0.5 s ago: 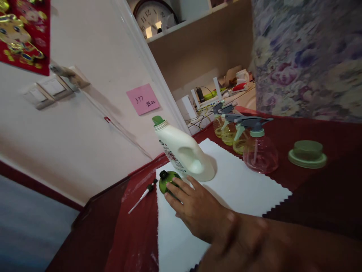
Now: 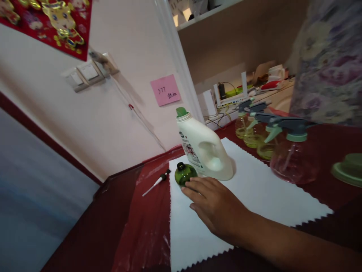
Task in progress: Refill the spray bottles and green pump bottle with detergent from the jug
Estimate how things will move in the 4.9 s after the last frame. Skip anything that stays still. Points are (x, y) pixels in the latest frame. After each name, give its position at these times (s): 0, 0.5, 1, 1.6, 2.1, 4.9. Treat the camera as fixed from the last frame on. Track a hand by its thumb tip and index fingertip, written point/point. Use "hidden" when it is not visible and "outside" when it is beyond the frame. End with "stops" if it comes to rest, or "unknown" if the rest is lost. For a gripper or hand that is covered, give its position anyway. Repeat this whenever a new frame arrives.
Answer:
black pump head with white tube: (164, 176) (164, 176) (163, 178) (143, 163) (134, 146) (179, 166)

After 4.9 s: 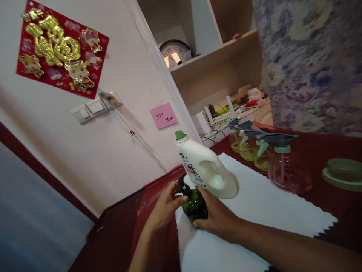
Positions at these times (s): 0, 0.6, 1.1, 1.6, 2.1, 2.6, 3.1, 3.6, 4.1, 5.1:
black pump head with white tube: (185, 188) (186, 187) (185, 187) (185, 187) (184, 184) (183, 185) (184, 183) (183, 183) (183, 182) (183, 180)
left hand: (189, 196)/(188, 185) (188, 194)/(190, 186) (191, 193)/(186, 187) (191, 193)/(189, 184) (188, 191)/(189, 182) (187, 189)/(184, 179) (189, 188)/(186, 180) (190, 188)/(185, 178) (189, 187)/(184, 175) (151, 174)/(147, 167)

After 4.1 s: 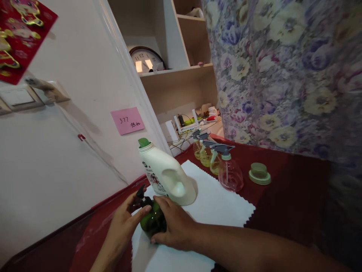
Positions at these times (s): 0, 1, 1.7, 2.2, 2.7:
dark green round bottle: (153, 219) (150, 224) (174, 134) (181, 150) (187, 158)
black pump head with white tube: (144, 197) (143, 195) (172, 116) (179, 138) (184, 148)
left hand: (150, 203)/(146, 189) (98, 194)/(94, 185) unknown
right hand: (150, 250)/(153, 196) (145, 254)/(149, 196) (169, 140)/(176, 121) (178, 148)/(182, 143) (185, 156)/(188, 152)

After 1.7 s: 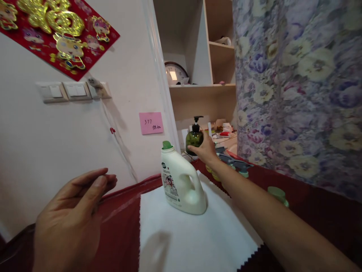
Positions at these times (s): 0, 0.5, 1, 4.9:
dark green round bottle: (195, 141) (195, 157) (198, 167) (201, 173)
black pump head with white tube: (196, 125) (195, 146) (198, 157) (199, 159)
right hand: (189, 146)/(198, 130) (193, 155)/(197, 151) (197, 165)/(201, 161) unknown

